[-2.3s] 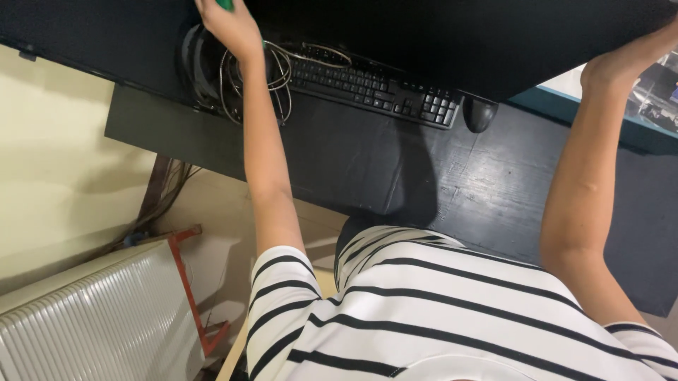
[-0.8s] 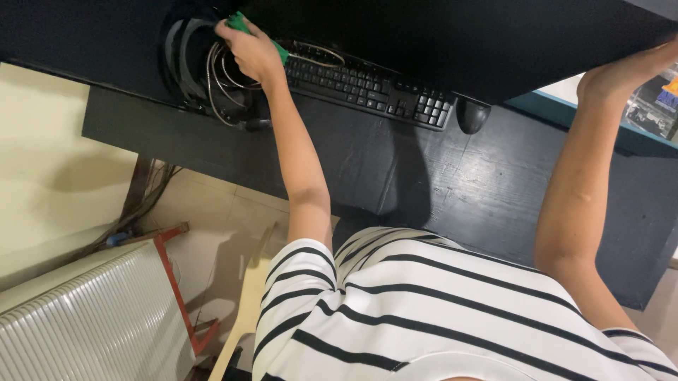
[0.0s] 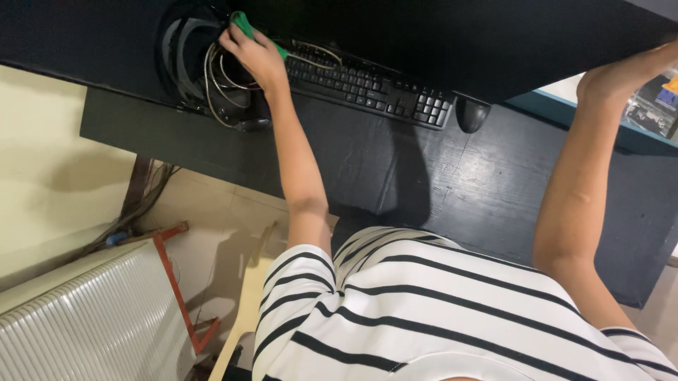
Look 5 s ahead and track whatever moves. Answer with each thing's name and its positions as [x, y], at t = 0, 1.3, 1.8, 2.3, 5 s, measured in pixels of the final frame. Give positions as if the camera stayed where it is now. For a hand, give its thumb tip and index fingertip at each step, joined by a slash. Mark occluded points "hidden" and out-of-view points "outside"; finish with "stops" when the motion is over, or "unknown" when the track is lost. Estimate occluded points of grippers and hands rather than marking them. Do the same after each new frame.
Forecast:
green cloth: [250, 32] [259, 37] [257, 30] [261, 29] [446, 104]
left hand: [253, 30]/[235, 21] [265, 33]/[243, 23] [261, 27]/[238, 18] [269, 27]/[250, 18] [451, 102]/[442, 91]
right hand: outside outside outside [677, 34]/outside unknown

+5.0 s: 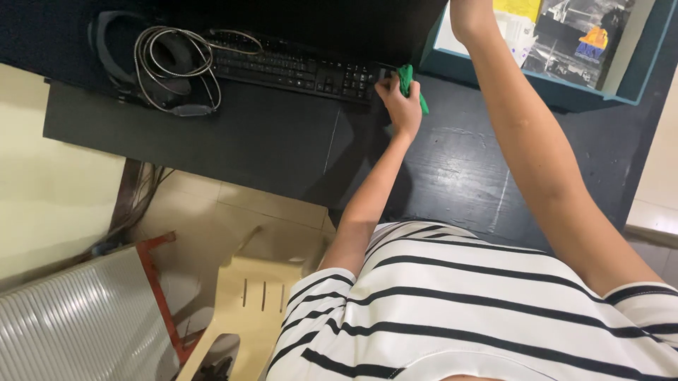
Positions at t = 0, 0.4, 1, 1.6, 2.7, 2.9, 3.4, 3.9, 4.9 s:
green cloth: [409, 84] [426, 65] [440, 17] [438, 13] [464, 9] outside outside outside outside
left hand: [413, 81]/[403, 72] [434, 66]/[420, 48] [453, 35]/outside [451, 20]/outside [462, 23]/outside outside outside outside outside

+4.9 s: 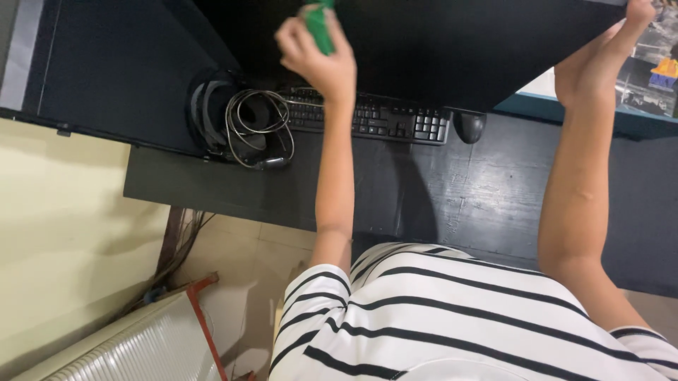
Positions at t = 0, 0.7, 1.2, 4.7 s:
left hand: [336, 16]/[315, 7] [329, 5]/[308, 7] [325, 9]/[306, 5] unknown
right hand: [638, 19]/outside [641, 25]/outside [637, 23]/outside [631, 28]/[622, 3]

